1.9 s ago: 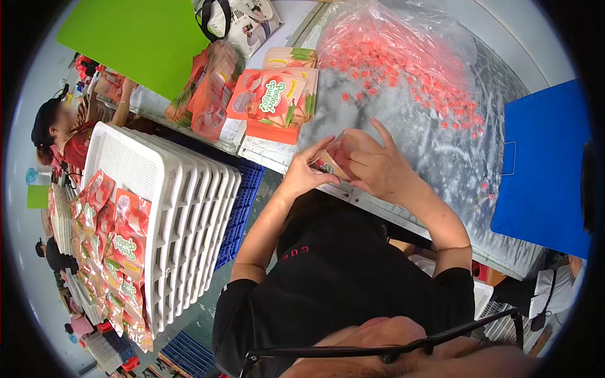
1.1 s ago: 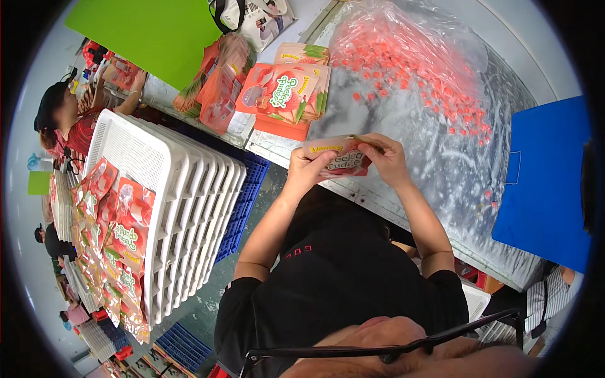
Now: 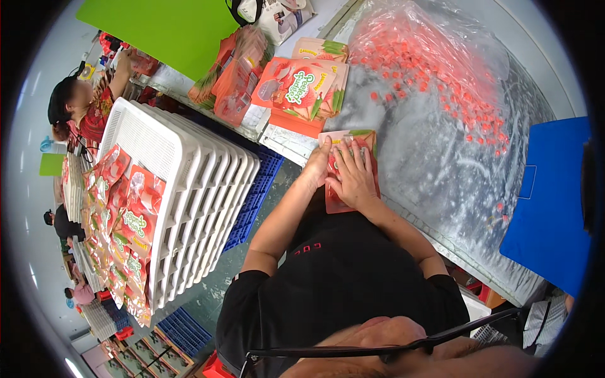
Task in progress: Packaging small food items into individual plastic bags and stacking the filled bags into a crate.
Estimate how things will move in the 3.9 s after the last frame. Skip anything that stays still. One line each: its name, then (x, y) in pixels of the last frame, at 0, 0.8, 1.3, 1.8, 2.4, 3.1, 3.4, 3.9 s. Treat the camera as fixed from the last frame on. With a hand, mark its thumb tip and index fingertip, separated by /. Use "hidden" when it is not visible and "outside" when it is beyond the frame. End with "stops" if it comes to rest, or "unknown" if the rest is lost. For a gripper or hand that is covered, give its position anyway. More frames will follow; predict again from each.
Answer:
red printed candy pouch: (350, 170) (334, 166) (105, 197) (114, 183) (122, 183) stops
red printed candy pouch: (294, 86) (294, 86) (294, 86) (294, 86) (290, 81) (309, 90) (305, 119) (331, 174)
left hand: (325, 135)/(342, 139) (315, 140)/(328, 136) (94, 194)/(89, 201) (137, 188)/(126, 178) (313, 103)/(301, 93) (319, 114)/(311, 113) (319, 130)/(313, 138) (337, 151)/(328, 154)
right hand: (331, 178)/(337, 147) (354, 120)/(347, 118) (354, 123)/(351, 128) (364, 126)/(363, 128) (344, 122)/(344, 120) (348, 132)/(348, 121) (341, 154)/(341, 140) (327, 187)/(322, 171)

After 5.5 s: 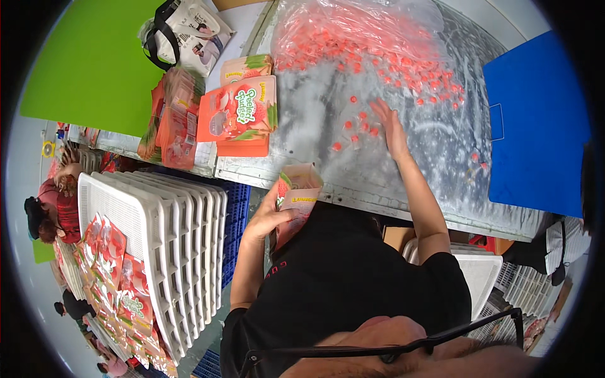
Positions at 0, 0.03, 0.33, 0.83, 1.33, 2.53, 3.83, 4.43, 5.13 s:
red printed candy pouch: (295, 201) (295, 201) (292, 201) (299, 176) (306, 162) (299, 166) (295, 171) (296, 169) (282, 173)
handful of red wrapped candies: (356, 129) (356, 129) (353, 132) (347, 145) (337, 141) hidden hidden hidden hidden
handful of red wrapped candies: hidden hidden hidden hidden hidden (355, 109) (353, 138) stops
left hand: (296, 214)/(291, 173) (296, 214)/(290, 173) (291, 215)/(285, 175) (302, 192)/(287, 154) (317, 177)/(307, 140) (306, 186)/(282, 150) (301, 189)/(281, 153) (304, 191)/(284, 156) (302, 189)/(284, 163)
right hand: (385, 112)/(374, 101) (387, 112)/(376, 101) (361, 126)/(360, 108) (340, 148)/(338, 139) (341, 124)/(335, 119) (355, 104)/(352, 93) (358, 131)/(357, 115) (408, 156)/(408, 153) (440, 135)/(447, 124)

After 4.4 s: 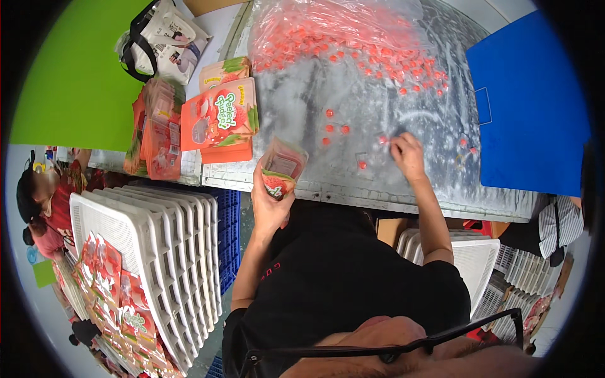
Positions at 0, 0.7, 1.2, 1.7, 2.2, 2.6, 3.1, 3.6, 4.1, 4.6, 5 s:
red printed candy pouch: (281, 170) (271, 176) (272, 176) (273, 172) (283, 168) (293, 161) (299, 165) (289, 176) (282, 177) (275, 180) (279, 178)
handful of red wrapped candies: hidden hidden hidden hidden hidden hidden hidden (403, 82) (351, 110) (343, 120) (344, 126)
left hand: (290, 192)/(267, 159) (288, 190)/(268, 165) (285, 193)/(262, 163) (282, 191)/(259, 159) (289, 189)/(265, 154) (298, 178)/(283, 144) (313, 178)/(278, 146) (302, 184)/(267, 158) (294, 187)/(264, 162) (291, 186)/(256, 168) (294, 185)/(260, 166)
right hand: (393, 146)/(393, 143) (424, 123)/(431, 110) (387, 107)/(389, 93) (341, 153)/(344, 126) (324, 143)/(323, 135) (322, 114)/(319, 111) (322, 172)/(312, 143) (386, 79)/(401, 67) (399, 104)/(388, 90) (355, 121)/(354, 106) (349, 138)/(350, 117)

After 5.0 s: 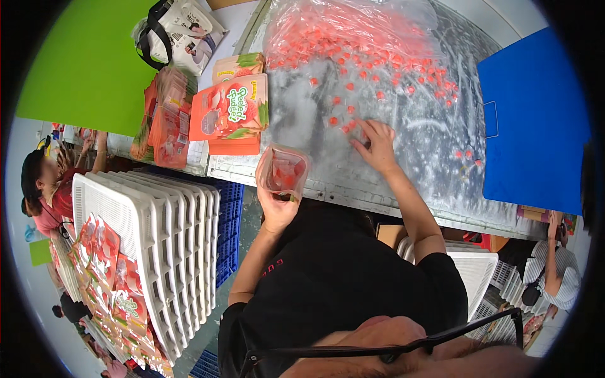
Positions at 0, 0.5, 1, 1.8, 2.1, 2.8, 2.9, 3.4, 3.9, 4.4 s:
red printed candy pouch: (285, 174) (281, 174) (282, 174) (316, 146) (309, 141) (300, 162) (300, 163) (309, 151) (309, 164) (312, 169)
handful of red wrapped candies: (354, 129) (356, 131) (344, 132) (330, 138) hidden hidden hidden hidden hidden hidden
left hand: (299, 182)/(268, 161) (292, 181)/(264, 160) (294, 183)/(264, 161) (323, 166)/(300, 133) (321, 157)/(282, 129) (312, 175)/(305, 139) (314, 171)/(308, 142) (300, 157)/(301, 150) (285, 153)/(292, 141) (289, 153)/(299, 148)
right hand: (357, 141)/(359, 121) (382, 129)/(382, 111) (333, 145)/(331, 125) (350, 113)/(331, 116) (328, 137)/(323, 127) (322, 177)/(315, 169) (328, 178)/(322, 172) (329, 133)/(326, 112) (321, 140)/(317, 135) (316, 143)/(310, 138)

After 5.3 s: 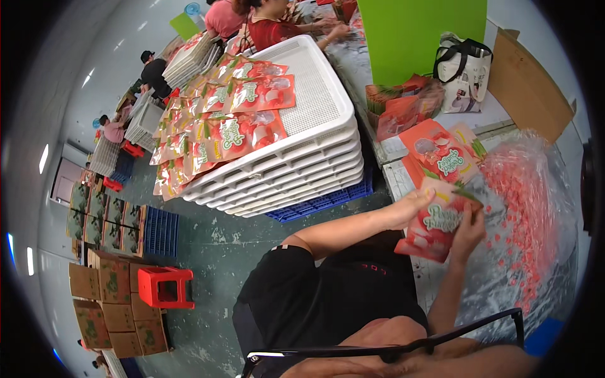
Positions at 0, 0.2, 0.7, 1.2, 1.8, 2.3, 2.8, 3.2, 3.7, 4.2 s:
red printed candy pouch: (439, 219) (436, 185) (365, 114) (256, 109) stops
red printed candy pouch: (441, 153) (441, 153) (441, 153) (441, 153) (441, 153) (441, 153) (441, 153) (439, 154) (454, 180) (430, 210)
large clear plastic bag of red candies: (529, 198) (529, 198) (529, 198) (529, 198) (538, 194) (543, 203) (532, 212) stops
left hand: (432, 189)/(445, 198) (415, 167)/(437, 170) (308, 99)/(335, 87) (278, 96)/(266, 78) (510, 163)/(507, 146) (530, 174)/(531, 176) (464, 183)/(472, 157) (444, 189)/(447, 177) (443, 205)/(438, 203) (438, 240)/(434, 241)
right hand: (470, 205)/(476, 198) (414, 198)/(446, 168) (419, 179)/(441, 149) (482, 230)/(488, 222) (543, 195)/(545, 193) (534, 199)/(541, 193) (477, 187)/(481, 176) (469, 226)/(477, 213) (447, 222)/(453, 211) (414, 250)/(419, 238)

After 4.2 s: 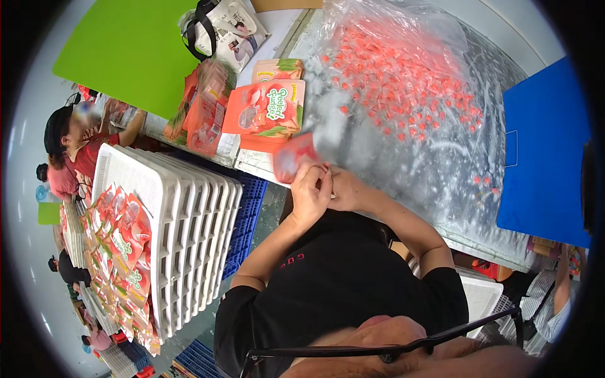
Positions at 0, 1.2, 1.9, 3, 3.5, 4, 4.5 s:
red printed candy pouch: (296, 159) (305, 190) (301, 191) (300, 188) (322, 175) (323, 173) (310, 176)
handful of red wrapped candies: hidden (376, 145) (371, 147) (361, 153) (359, 151) hidden hidden
left hand: (327, 172)/(324, 177) (309, 202)/(302, 159) (305, 204)/(297, 162) (306, 202)/(296, 160) (324, 193)/(319, 149) (325, 190)/(310, 147) (318, 193)/(292, 151)
right hand: (320, 197)/(314, 184) (393, 134)/(385, 122) (379, 159)/(382, 143) (352, 162)/(352, 147) (368, 131)/(356, 134) (342, 148)/(334, 133) (331, 135)/(339, 116)

